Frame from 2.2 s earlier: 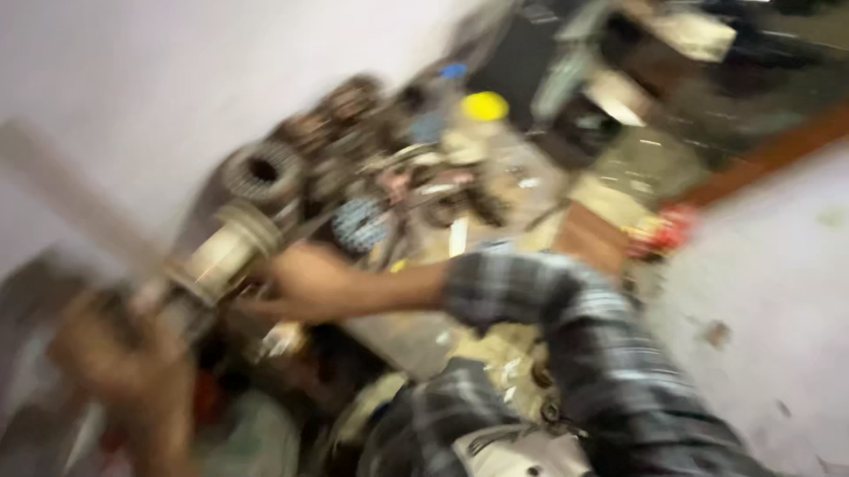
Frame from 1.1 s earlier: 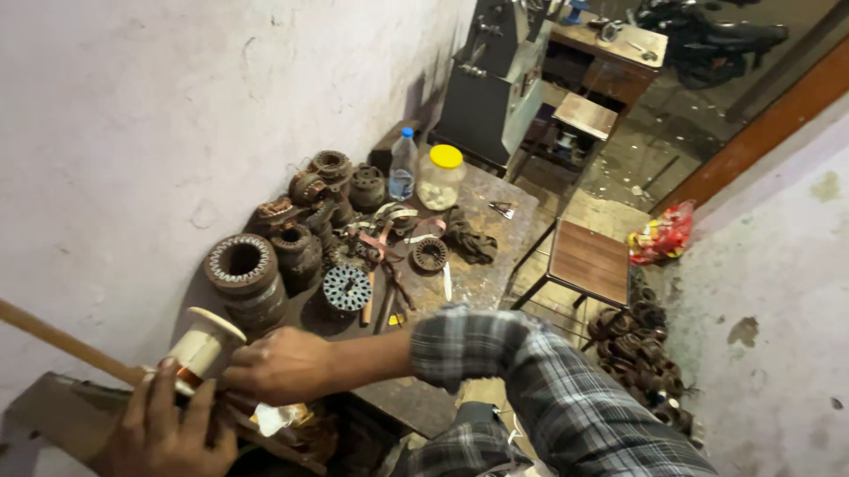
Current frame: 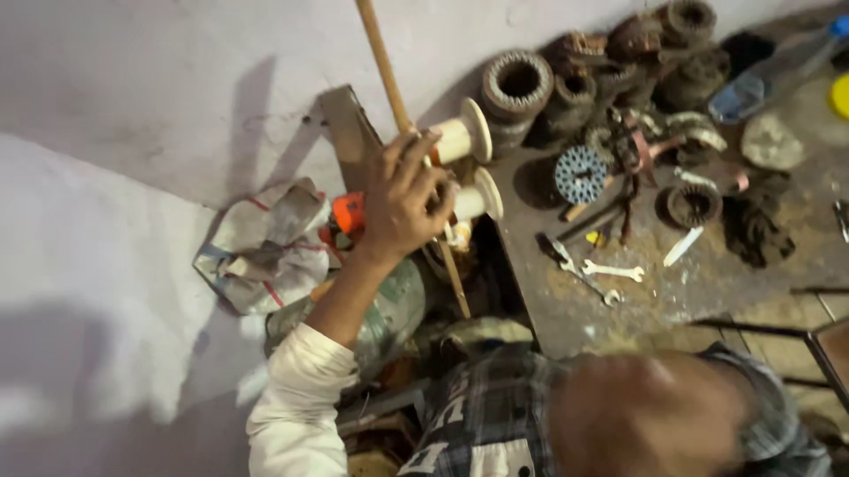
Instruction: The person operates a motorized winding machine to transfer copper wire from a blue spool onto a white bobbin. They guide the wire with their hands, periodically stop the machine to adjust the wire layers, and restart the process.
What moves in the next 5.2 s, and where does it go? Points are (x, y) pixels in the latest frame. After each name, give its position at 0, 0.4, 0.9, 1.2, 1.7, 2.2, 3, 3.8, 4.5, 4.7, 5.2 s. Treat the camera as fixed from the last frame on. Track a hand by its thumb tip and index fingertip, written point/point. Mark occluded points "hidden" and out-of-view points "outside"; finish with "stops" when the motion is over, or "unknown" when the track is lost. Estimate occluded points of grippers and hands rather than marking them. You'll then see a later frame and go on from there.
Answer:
wooden winding bar with two white bobbins: (438, 172) (440, 177) (427, 168) (422, 163) (428, 160) (434, 156) (438, 158) (431, 154) (434, 154) (434, 160) (428, 161)
orange crank with wooden handle: hidden hidden (331, 245) (330, 246) (305, 246) (318, 192) (317, 196) (328, 226) (335, 249) (304, 223) (327, 257)
left hand: (447, 184)/(437, 176) (435, 179)/(418, 143) (343, 270)/(319, 237) (336, 284)/(322, 240) (294, 270)/(311, 239) (321, 178)/(318, 159) (315, 167)/(299, 142) (346, 232)/(327, 221) (352, 273)/(338, 261) (293, 231)/(272, 214) (326, 291)/(321, 289)
right hand: (613, 432)/(565, 436) (566, 160)/(512, 144) (536, 317)/(528, 332) (513, 323)/(516, 342) (499, 332)/(496, 353) (506, 346)/(500, 364) (506, 347)/(504, 367) stops

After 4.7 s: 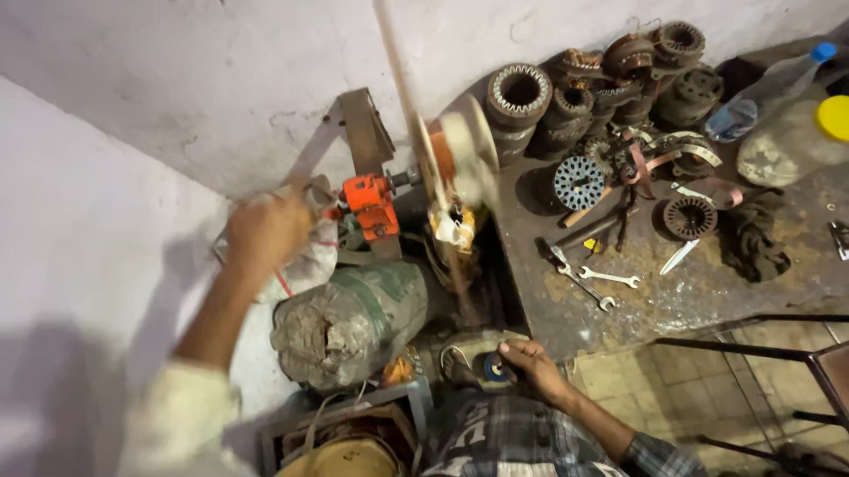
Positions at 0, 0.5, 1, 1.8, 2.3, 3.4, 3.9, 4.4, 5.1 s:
orange crank with wooden handle: (318, 212) (338, 249) (345, 237) (323, 231) (342, 253) (341, 204) (323, 179) (315, 193) (315, 178)
left hand: (308, 219)/(291, 202) (334, 280)/(330, 278) (359, 260)/(346, 260) (310, 247)/(303, 226) (349, 277)/(337, 268) (355, 205)/(341, 188) (319, 151)/(303, 119) (299, 196)/(291, 156) (305, 161)/(287, 126)

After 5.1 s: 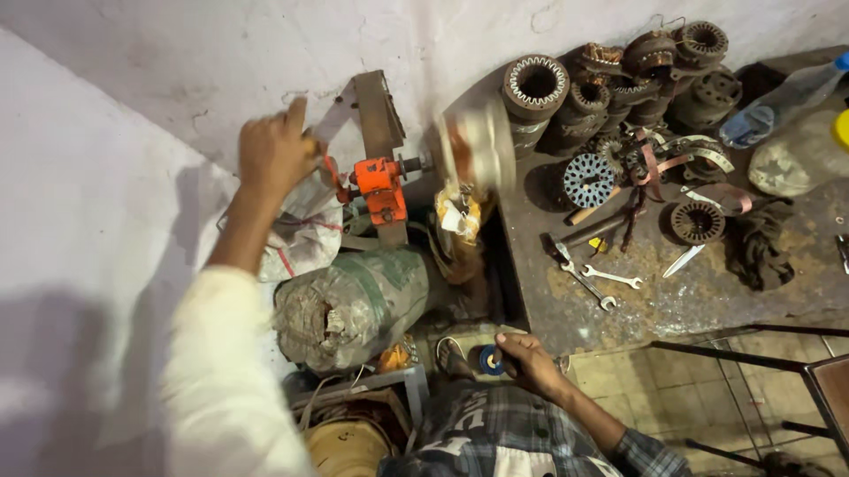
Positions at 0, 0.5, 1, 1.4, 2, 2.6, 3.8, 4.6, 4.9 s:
orange crank with wooden handle: (325, 159) (337, 221) (354, 228) (337, 162) (326, 162) (329, 172) (350, 246) (355, 208) (345, 216)
left hand: (315, 141)/(300, 104) (318, 247)/(317, 234) (359, 244)/(345, 247) (334, 133)/(316, 106) (319, 150)/(302, 127) (310, 162)/(307, 132) (354, 268)/(349, 256) (362, 214)/(354, 197) (336, 241)/(322, 197)

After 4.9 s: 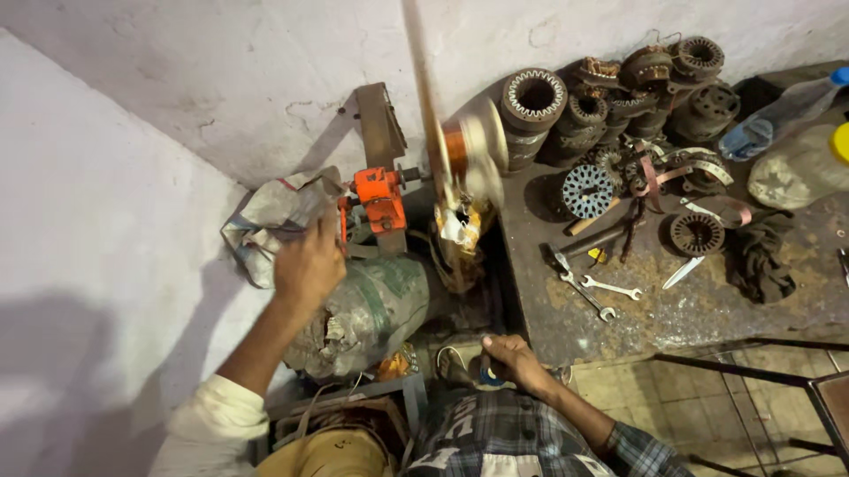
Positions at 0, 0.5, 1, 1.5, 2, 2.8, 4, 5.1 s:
wooden winding bar with two white bobbins: (452, 159) (457, 161) (463, 168) (469, 152) (456, 146) (442, 150) (453, 149) (456, 157)
orange crank with wooden handle: (342, 225) (334, 166) (342, 216) (331, 236) (327, 285) stops
copper wire: (455, 148) (460, 147) (470, 175) (472, 148) (461, 140) (445, 146) (456, 144) (458, 153)
left hand: (336, 249)/(322, 206) (334, 141)/(325, 128) (368, 223)/(358, 219) (378, 254)/(346, 218) (525, 388)/(546, 372) (506, 375)/(524, 355) (518, 386)/(534, 364) (527, 409)/(539, 395)
right hand: (488, 339)/(489, 368) (503, 333)/(503, 369) (496, 311)/(504, 347) (490, 317)/(501, 349) (506, 358)/(490, 351) (544, 408)/(526, 406) (531, 410)/(508, 401) (542, 352)/(526, 353)

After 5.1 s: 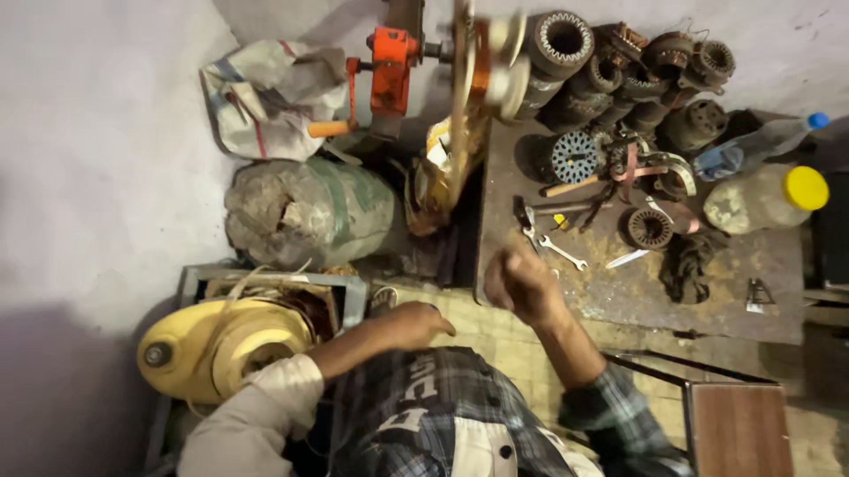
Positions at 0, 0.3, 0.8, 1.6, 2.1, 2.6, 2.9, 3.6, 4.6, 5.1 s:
wooden winding bar with two white bobbins: (478, 64) (475, 62) (477, 60) (474, 72) (483, 57) (475, 71) (478, 66) (487, 47) (476, 64) (477, 66)
copper wire: (480, 60) (479, 60) (480, 55) hidden hidden (480, 66) (481, 63) (492, 42) (481, 59) (480, 66)
left hand: (463, 325)/(477, 317) (462, 322)/(480, 313) (463, 326)/(481, 318) (446, 326)/(466, 318) (457, 314)/(464, 312) (458, 296)/(466, 300) (453, 306)/(468, 301) (451, 319)/(456, 317) (460, 285)/(481, 272) (471, 303)/(492, 289)
right hand: (493, 279)/(478, 276) (473, 293)/(453, 280) (491, 286)/(482, 305) (482, 289)/(470, 298) (478, 304)/(466, 304) (463, 331)/(450, 323) (482, 299)/(471, 297) (525, 261)/(501, 247) (477, 324)/(462, 322) (465, 326)/(454, 321)

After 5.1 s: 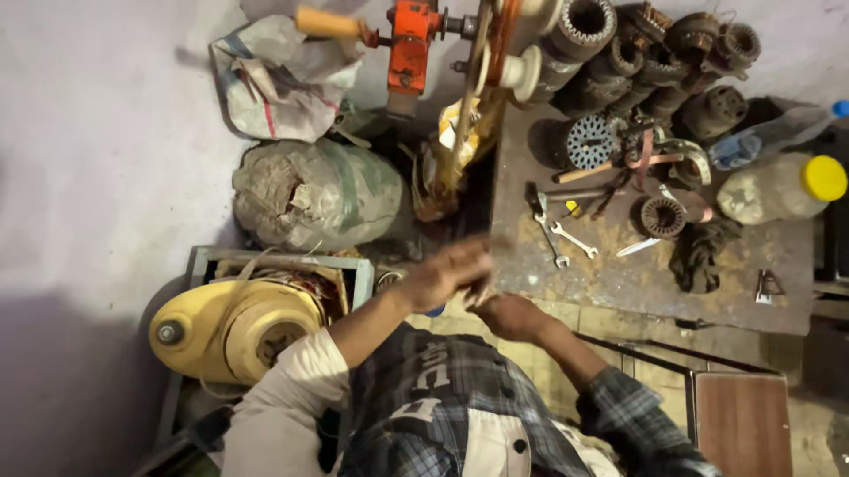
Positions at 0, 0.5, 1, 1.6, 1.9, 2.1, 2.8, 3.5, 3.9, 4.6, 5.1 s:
wooden winding bar with two white bobbins: (496, 42) (500, 37) (498, 38) (491, 35) (505, 43) (495, 35) (493, 41) (492, 40) (492, 39) (493, 37) (487, 60)
left hand: (484, 290)/(506, 275) (466, 298)/(487, 290) (466, 253)/(484, 246) (454, 165)/(455, 170) (434, 133)/(462, 152) (457, 127)/(471, 136) (463, 144)/(464, 144) (448, 109)/(464, 117) (455, 113)/(460, 116) (464, 92)/(475, 100) (446, 142)/(428, 111)
right hand: (476, 312)/(464, 307) (501, 270)/(489, 274) (504, 274)/(497, 290) (460, 316)/(450, 300) (461, 328)/(448, 313) (479, 324)/(471, 308) (548, 106)/(542, 100) (466, 287)/(461, 262) (455, 297)/(448, 268) (450, 318)/(435, 293) (580, 378)/(555, 326)

